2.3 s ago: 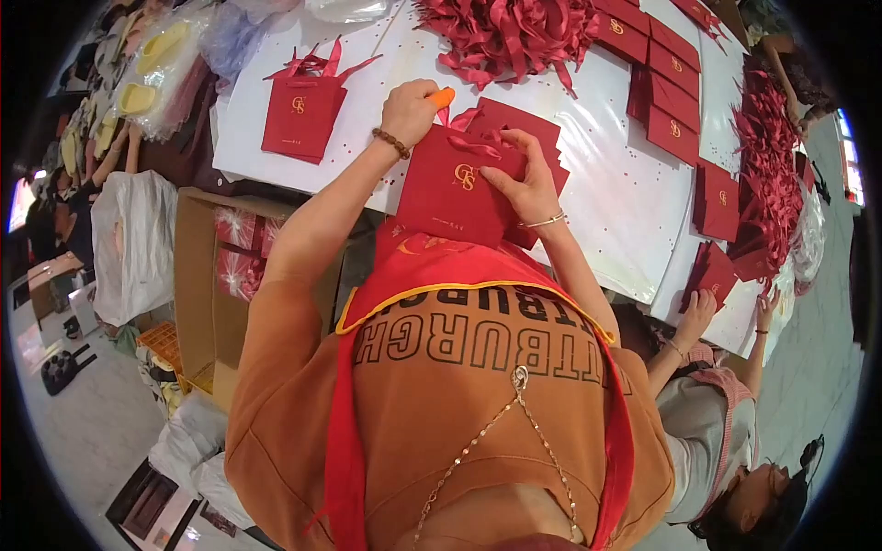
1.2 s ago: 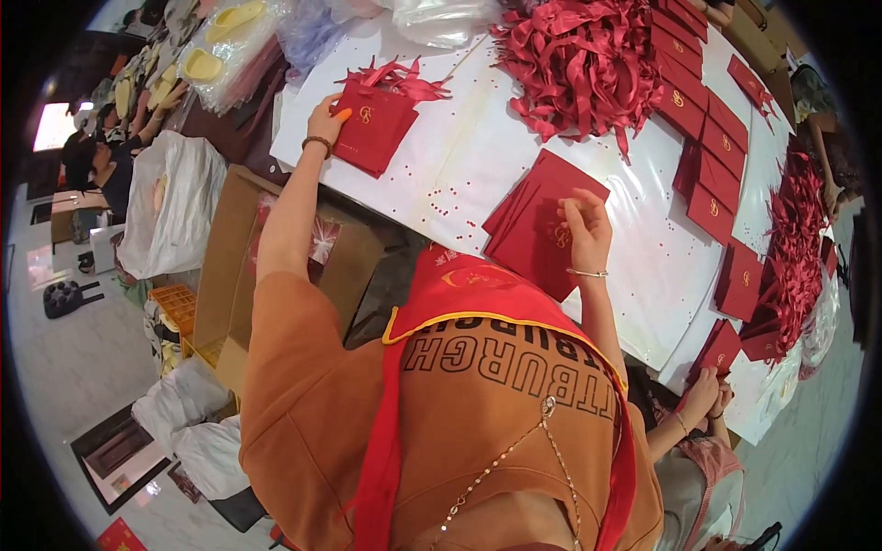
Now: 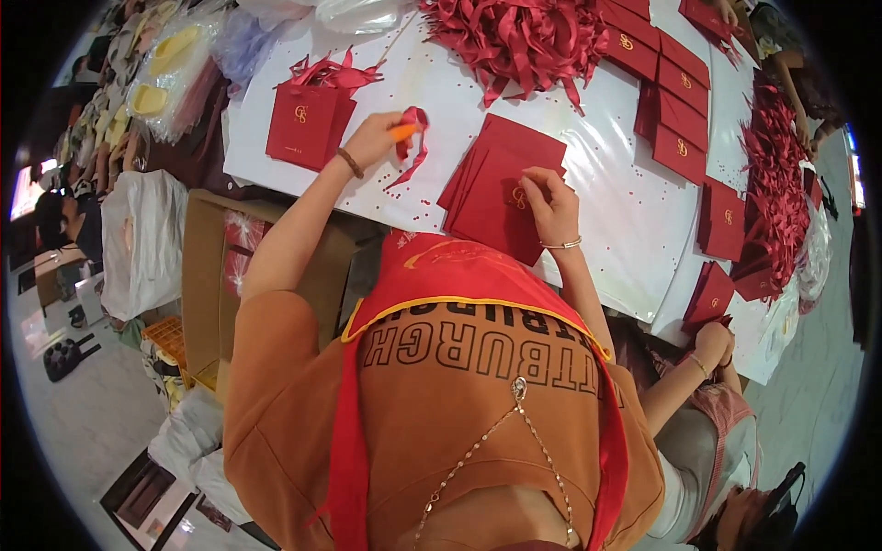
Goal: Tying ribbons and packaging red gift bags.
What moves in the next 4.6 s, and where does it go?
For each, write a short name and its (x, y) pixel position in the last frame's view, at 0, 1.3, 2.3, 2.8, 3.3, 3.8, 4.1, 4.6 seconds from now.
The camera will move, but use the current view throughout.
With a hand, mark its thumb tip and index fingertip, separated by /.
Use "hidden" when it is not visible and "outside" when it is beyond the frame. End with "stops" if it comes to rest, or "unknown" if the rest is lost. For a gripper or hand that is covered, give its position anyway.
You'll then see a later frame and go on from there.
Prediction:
red satin ribbon: (418, 142) (410, 168) (419, 82) (408, 75) (388, 143) (375, 199) (390, 203) (389, 203)
left hand: (414, 131)/(419, 130) (441, 105)/(451, 97) (404, 5)/outside (308, 6)/outside (365, 66)/(373, 51) (470, 167)/(474, 162) (488, 169)/(491, 162) (481, 167)/(484, 163)
right hand: (527, 182)/(525, 173) (530, 180)/(531, 171) (416, 132)/(407, 134) (480, 120)/(471, 126) (506, 164)/(509, 148) (506, 180)/(510, 161) (502, 181)/(506, 160) (496, 179)/(500, 159)

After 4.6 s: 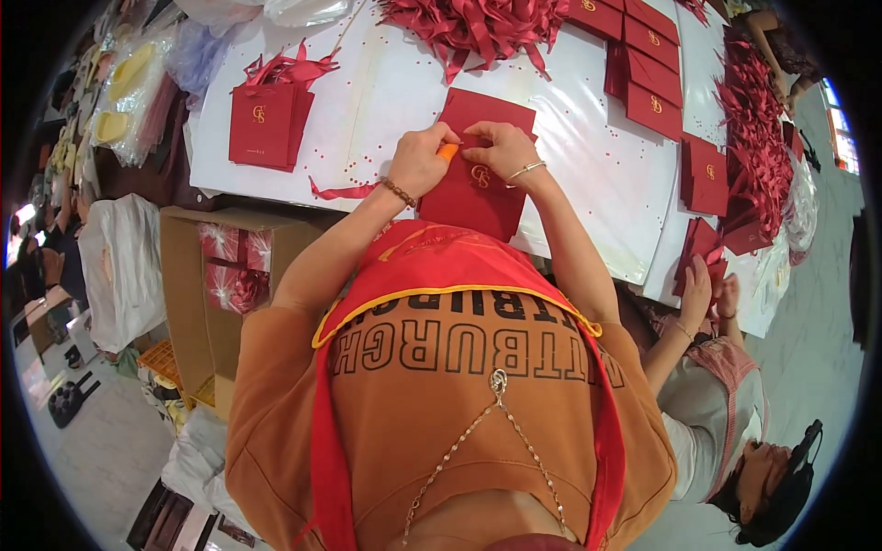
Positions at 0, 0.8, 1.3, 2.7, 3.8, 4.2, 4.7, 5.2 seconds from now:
red satin ribbon: (358, 191) (358, 191) (357, 189) (391, 158) (410, 166) (387, 139) (460, 167) (422, 105)
left hand: (449, 143)/(452, 138) (455, 141)/(459, 137) (457, 141)/(459, 138) (457, 143)/(453, 146) (350, 198)/(359, 182) (290, 135)/(289, 121) (460, 125)/(463, 115) (359, 58)/(376, 41)
right hand: (465, 154)/(468, 133) (468, 155)/(468, 134) (467, 154)/(468, 133) (464, 162)/(469, 147) (467, 149)/(470, 131) (468, 148)/(471, 130) (468, 153)/(477, 131) (496, 171)/(507, 156)

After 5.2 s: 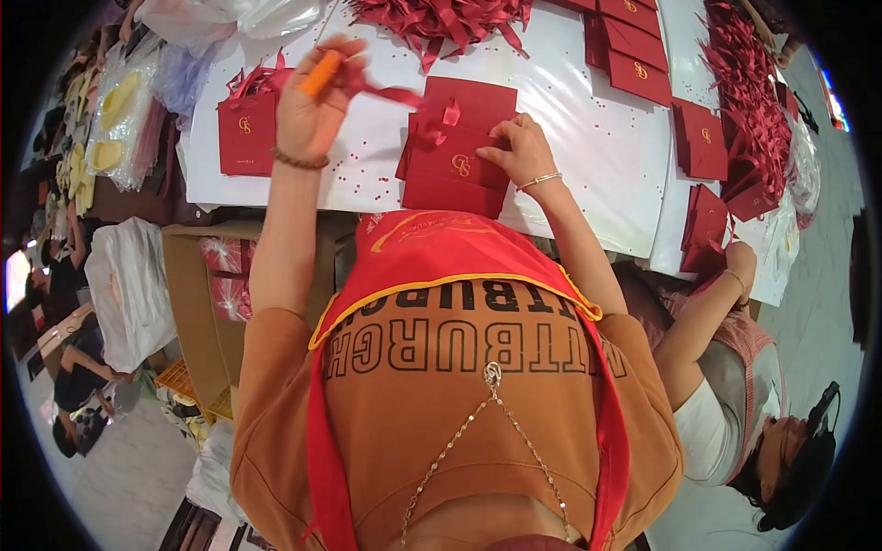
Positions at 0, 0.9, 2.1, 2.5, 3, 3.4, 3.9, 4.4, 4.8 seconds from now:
red gift bag with gold logo: (456, 171) (455, 175) (458, 176) (453, 180) (436, 181) (436, 181) (430, 181) (461, 159) (455, 162)
red satin ribbon: (394, 95) (425, 112) (419, 129) (422, 112) (433, 184) (429, 186) (445, 102) (424, 95) (424, 95)
left hand: (326, 58)/(341, 39) (452, 139)/(451, 135) (466, 147)/(464, 136) (465, 151)/(455, 138) (453, 144)/(447, 147) (448, 109)/(446, 109) (415, 41)/(434, 47) (430, 120)/(422, 109) (417, 137)/(416, 123)
right hand: (483, 154)/(493, 138) (473, 150)/(476, 129) (481, 156)/(486, 142) (478, 161)/(477, 144) (469, 161)/(466, 149) (471, 155)/(471, 141) (464, 176)/(466, 160) (528, 103)/(522, 98) (455, 151)/(461, 125)

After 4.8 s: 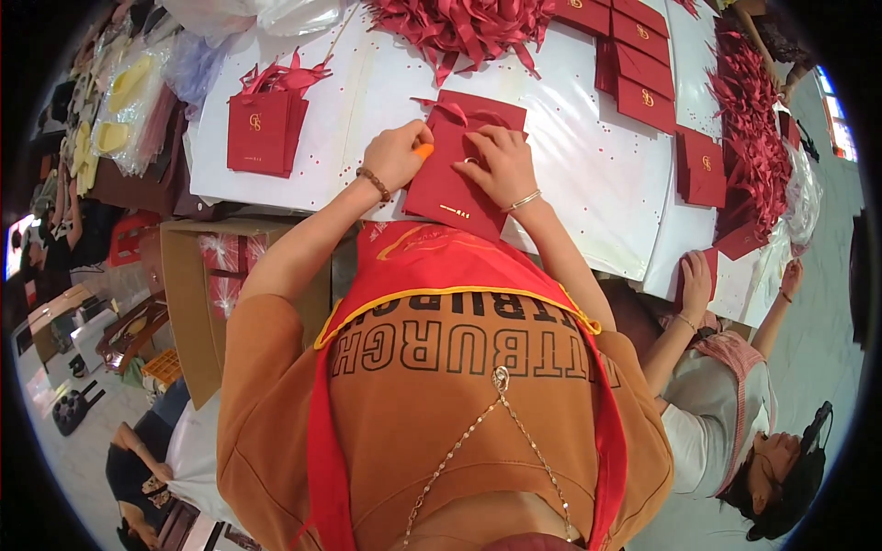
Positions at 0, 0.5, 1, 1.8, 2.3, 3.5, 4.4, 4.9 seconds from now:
red satin ribbon: hidden (468, 78) (375, 103) (325, 179) (350, 168) (354, 153) (353, 152) (380, 192)
left hand: (425, 148)/(425, 134) (457, 69)/(460, 64) (352, 163)/(355, 156) (368, 224)/(370, 226) (431, 150)/(435, 143) (437, 145)/(441, 140) (438, 140)/(438, 128) (425, 139)/(430, 143)
right hand: (462, 166)/(469, 140) (452, 170)/(462, 133) (457, 169)/(466, 132) (460, 160)/(462, 128) (456, 151)/(460, 130) (454, 155)/(453, 130) (450, 153)/(450, 135) (446, 160)/(447, 149)

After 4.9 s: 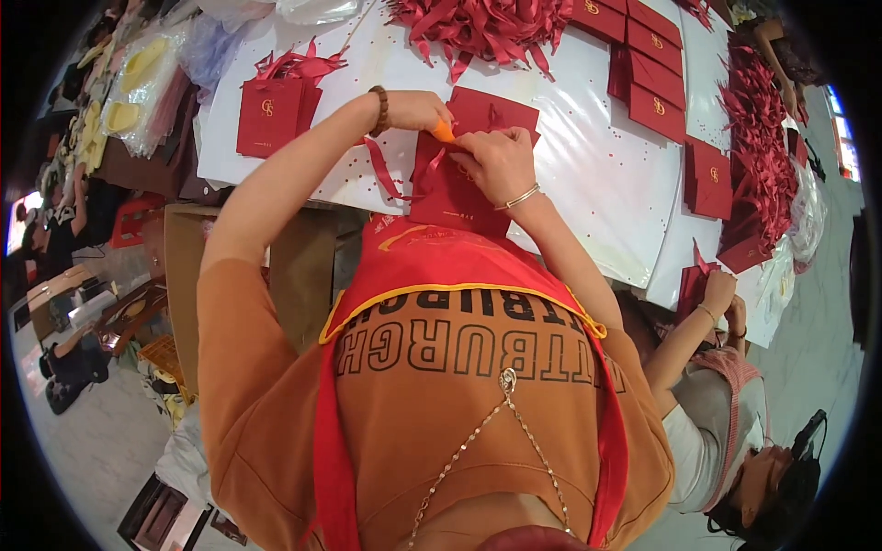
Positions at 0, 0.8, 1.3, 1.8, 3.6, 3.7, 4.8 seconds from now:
red satin ribbon: (390, 185) (416, 187) (399, 131) (432, 176) (504, 127) (504, 127) (495, 124)
left hand: (438, 135)/(442, 139) (373, 170)/(380, 156) (309, 123)/(327, 99) (462, 131)/(461, 127) (488, 149)/(489, 145) (488, 149)/(490, 144) (477, 148)/(481, 143)
right hand: (458, 155)/(459, 145) (471, 146)/(479, 132) (471, 146)/(479, 131) (477, 149)/(481, 130) (505, 158)/(510, 144) (505, 158)/(510, 143) (498, 156)/(495, 141)

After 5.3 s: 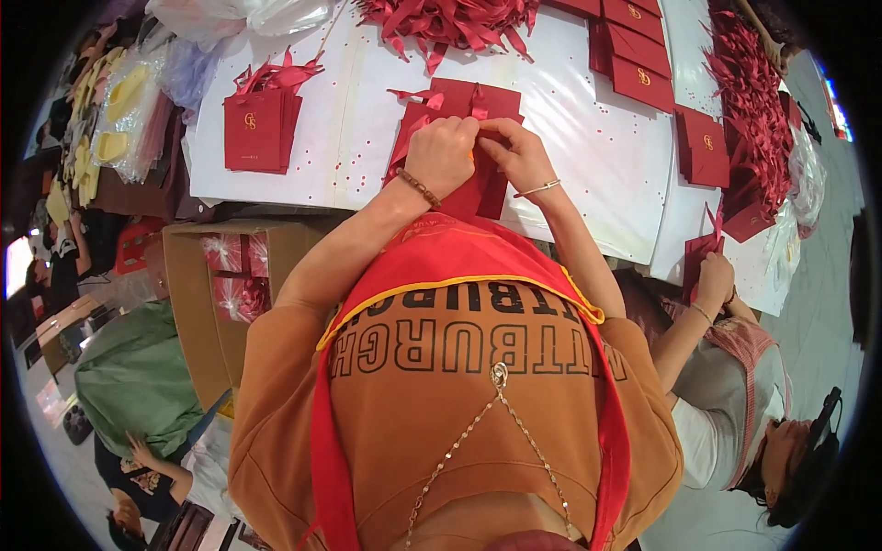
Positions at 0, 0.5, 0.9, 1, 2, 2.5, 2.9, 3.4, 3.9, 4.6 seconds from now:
red gift bag with gold logo: (442, 169) (438, 168) (433, 167) (432, 168) (431, 166) (430, 165) (424, 167) (448, 148) (258, 115) (264, 130)
red satin ribbon: (418, 128) (469, 113) (418, 175) (417, 174) (434, 170) (428, 175) (435, 89) (270, 71) stops
left hand: (463, 135)/(466, 132) (466, 137)/(464, 131) (456, 126)/(447, 125) (454, 130)/(445, 131) (453, 100)/(464, 98) (468, 104)/(450, 112) (440, 47)/(430, 57) (418, 119)/(403, 96) (239, 100)/(225, 96) (264, 76)/(256, 67)
right hand: (483, 144)/(479, 127) (482, 144)/(475, 127) (470, 147)/(471, 134) (469, 149)/(469, 134) (470, 147)/(470, 132) (461, 145)/(462, 129) (453, 160)/(448, 122) (470, 134)/(482, 114) (438, 124)/(439, 108) (473, 134)/(471, 125)

